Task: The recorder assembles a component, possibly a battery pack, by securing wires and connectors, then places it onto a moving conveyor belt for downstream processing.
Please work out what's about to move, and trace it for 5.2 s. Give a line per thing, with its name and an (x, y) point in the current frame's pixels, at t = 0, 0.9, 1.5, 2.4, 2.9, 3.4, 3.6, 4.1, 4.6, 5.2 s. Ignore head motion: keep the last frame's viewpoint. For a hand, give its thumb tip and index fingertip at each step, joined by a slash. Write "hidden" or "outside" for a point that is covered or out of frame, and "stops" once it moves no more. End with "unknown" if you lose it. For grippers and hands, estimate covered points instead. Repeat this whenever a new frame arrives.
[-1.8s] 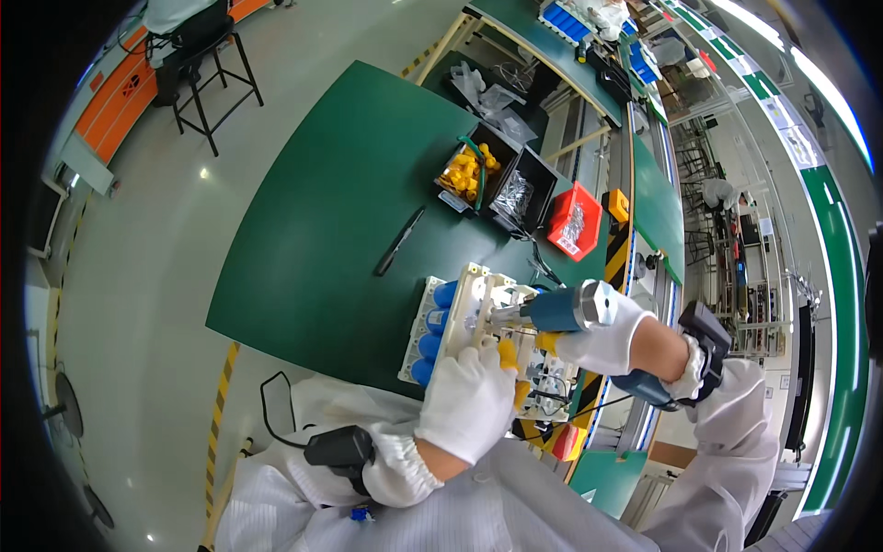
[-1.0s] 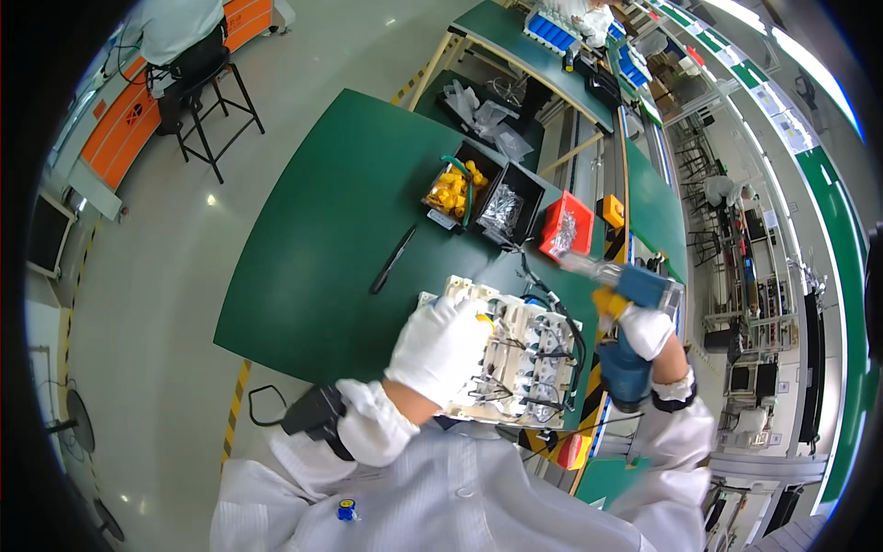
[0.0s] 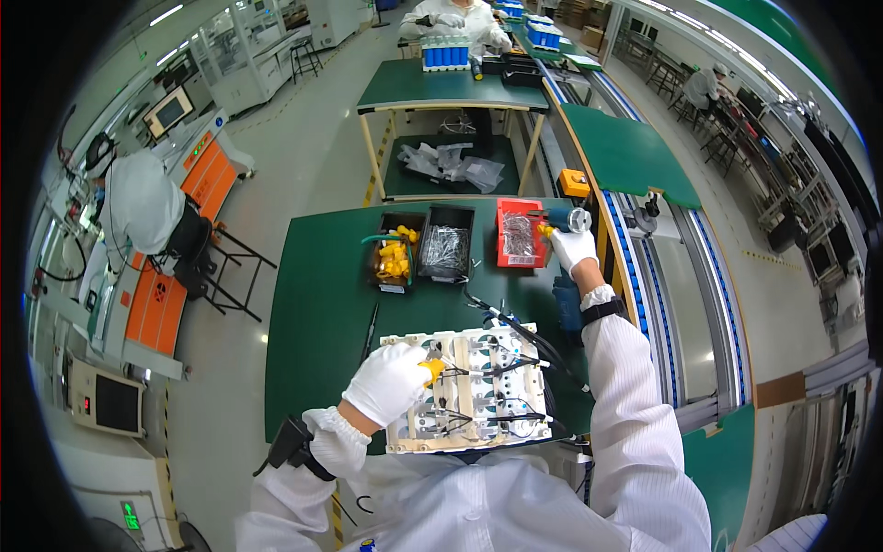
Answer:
blue pneumatic rivet gun: (567, 225) (593, 276) stops
left hand: (423, 384)/(421, 376) (442, 363)/(433, 347) (445, 340)/(434, 335) (431, 352)/(425, 339) (420, 348)/(416, 338) (423, 350)/(419, 340) (421, 349)/(417, 339) (429, 289)/(432, 282) (445, 247)/(446, 248) (393, 349)/(391, 341)
right hand: (552, 229)/(553, 229) (538, 358)/(547, 341) (477, 358)/(475, 353) (453, 357)/(456, 345) (455, 346)/(455, 338) (445, 356)/(450, 347) (444, 359)/(448, 350) (435, 361)/(442, 357) stops

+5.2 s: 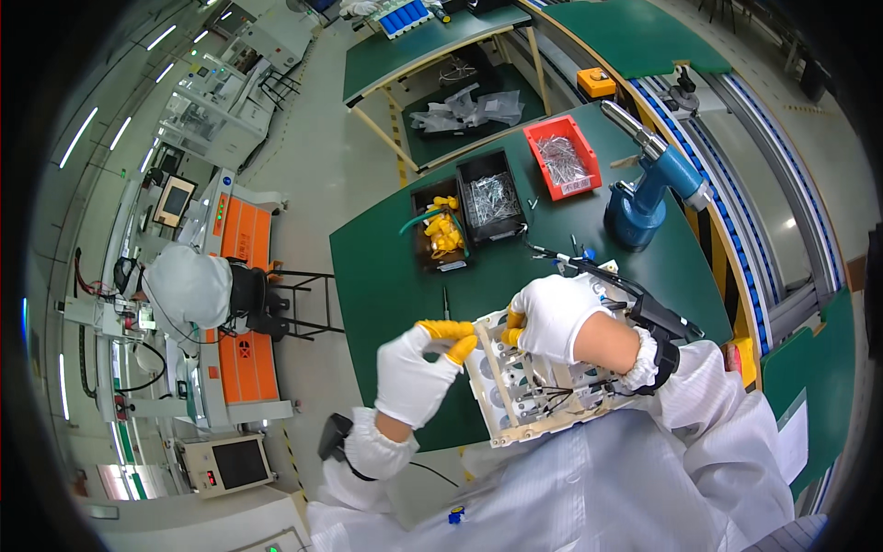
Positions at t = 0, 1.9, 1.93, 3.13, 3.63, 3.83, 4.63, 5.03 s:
blue pneumatic rivet gun: (658, 184) (658, 184) (658, 184) (531, 303) (512, 294) (559, 213) (607, 138) (661, 172)
left hand: (465, 342)/(460, 333) (500, 356)/(492, 354) (502, 356)/(494, 354) (525, 355)/(518, 354) (474, 353)/(469, 350) (487, 323)/(484, 324) (505, 347)/(498, 342) (521, 358)/(518, 353)
right hand: (517, 336)/(521, 329) (559, 310)/(558, 295) (590, 291)/(592, 278) (584, 321)/(568, 312) (556, 313)/(555, 292) (589, 231)/(567, 231) (595, 144)/(594, 142) (642, 158)/(636, 149)

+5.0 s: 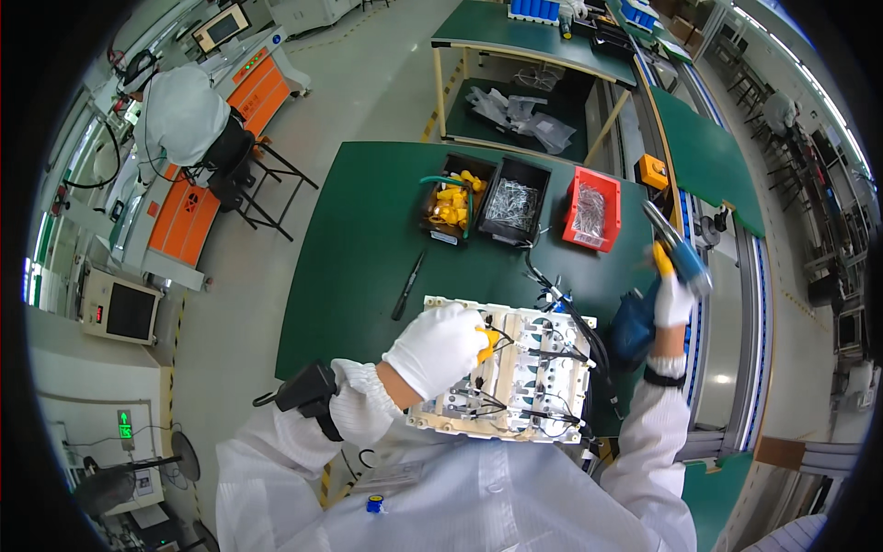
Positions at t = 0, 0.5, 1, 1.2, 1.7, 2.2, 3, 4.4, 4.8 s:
blue pneumatic rivet gun: (673, 276) (671, 312) stops
black marker pen: (408, 286) (408, 286) (408, 286) (408, 286) (408, 286) (408, 286) (408, 286) (529, 312) (551, 270)
left hand: (477, 354)/(475, 348) (483, 353)/(480, 341) (486, 354)/(481, 342) (484, 350)/(479, 338) (475, 333)/(477, 324) (477, 334)/(479, 323) (453, 331)/(452, 320) (461, 376)/(467, 371) (319, 258)/(300, 259)
right hand: (662, 255)/(661, 245) (649, 324)/(664, 315) (529, 351)/(533, 337) (528, 355)/(527, 342) (539, 353)/(537, 344) (534, 356)/(539, 348) (532, 359)/(539, 349) (507, 335)/(508, 313) (487, 298)/(504, 294)

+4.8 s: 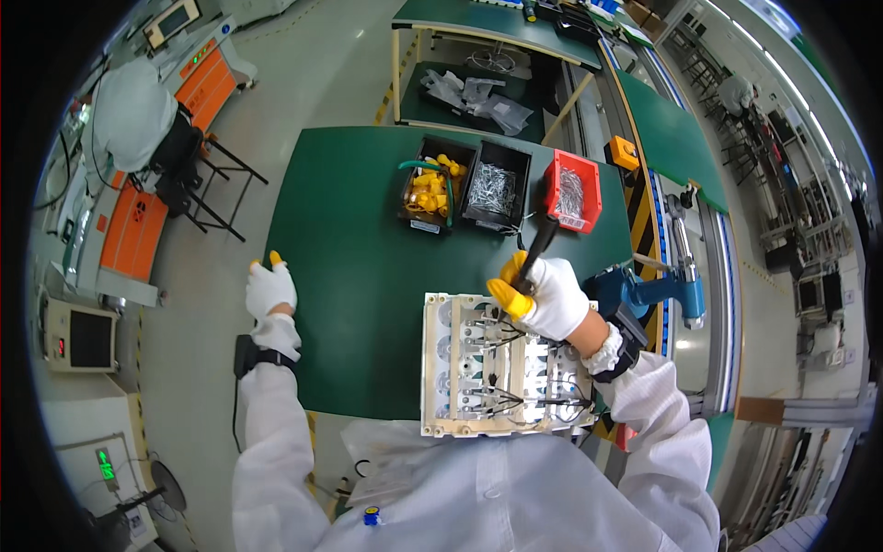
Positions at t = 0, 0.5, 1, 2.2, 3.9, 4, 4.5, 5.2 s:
black marker pen: (535, 253) (567, 285) (580, 272) (571, 281) (609, 274) (610, 275) (618, 320) (619, 356)
left hand: (281, 258)/(260, 261) (273, 226)/(266, 238) (273, 226)/(265, 238) (274, 226)/(266, 238) (271, 226)/(265, 237) stops
right hand: (487, 289)/(503, 283) (493, 296)/(510, 295) (504, 290)/(517, 294) (499, 301)/(510, 304) (557, 280)/(569, 289) (557, 280)/(569, 290) (564, 331)/(574, 329) (555, 365)/(566, 361)

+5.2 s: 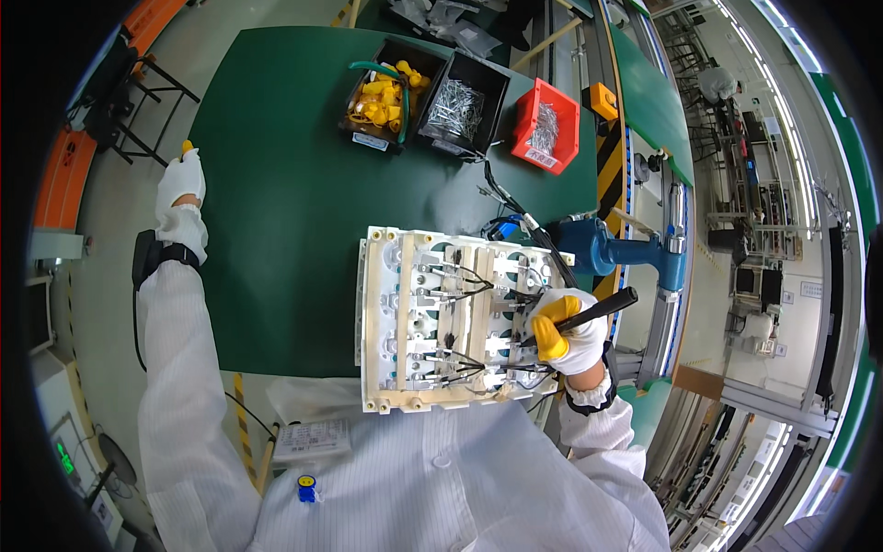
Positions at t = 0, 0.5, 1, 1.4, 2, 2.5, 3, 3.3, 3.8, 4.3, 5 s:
black marker pen: (582, 317) (582, 356) (607, 337) (515, 309) (520, 325) (522, 329) (516, 341) (508, 354) (586, 349) (438, 256) (389, 216)
left hand: (189, 149)/(180, 161) (191, 146)/(182, 159) (193, 142)/(184, 158) (192, 142)/(184, 158) (191, 142)/(182, 158) (192, 143)/(183, 158) (191, 142)/(183, 159) (192, 142)/(185, 160) (198, 130)/(188, 141) (423, 349)/(415, 321) (452, 407)/(459, 397)
right hand: (521, 328)/(534, 324) (520, 364)/(534, 361) (545, 337)/(564, 342) (443, 343)/(459, 337) (451, 347)/(472, 342) (454, 357)/(477, 345) (449, 366)/(470, 350) (445, 377)/(465, 362) (509, 357)/(511, 325) (494, 331)/(528, 266) (550, 304)/(548, 298)

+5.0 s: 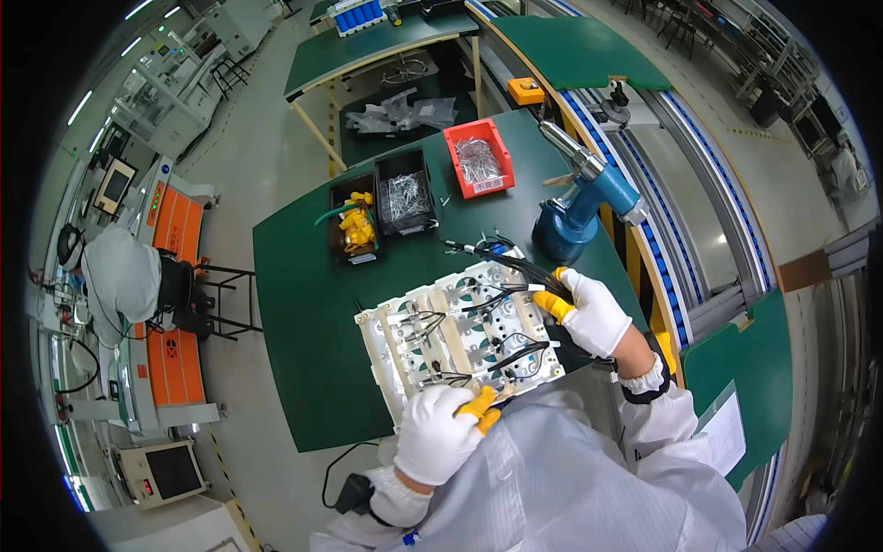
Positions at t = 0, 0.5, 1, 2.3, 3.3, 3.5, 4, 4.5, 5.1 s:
white battery pack with blue cells and wires: (461, 345) (461, 345) (458, 349) (744, 433) (773, 436) stops
bunch of beige strips: (435, 352) (431, 348) (315, 343) (329, 334) hidden hidden hidden hidden hidden
left hand: (484, 421)/(475, 410) (477, 411)/(473, 398) (294, 354)/(277, 354) (726, 449)/(720, 428) (765, 374)/(764, 364) (751, 377)/(750, 367) (716, 383)/(709, 372) stops
right hand: (542, 299)/(544, 294) (539, 295)/(536, 285) (517, 290)/(524, 281) (791, 402)/(788, 399) (645, 542)/outside (644, 525)/(652, 546) (653, 542)/(665, 543) (637, 549)/(647, 551) (638, 548)/(649, 548)

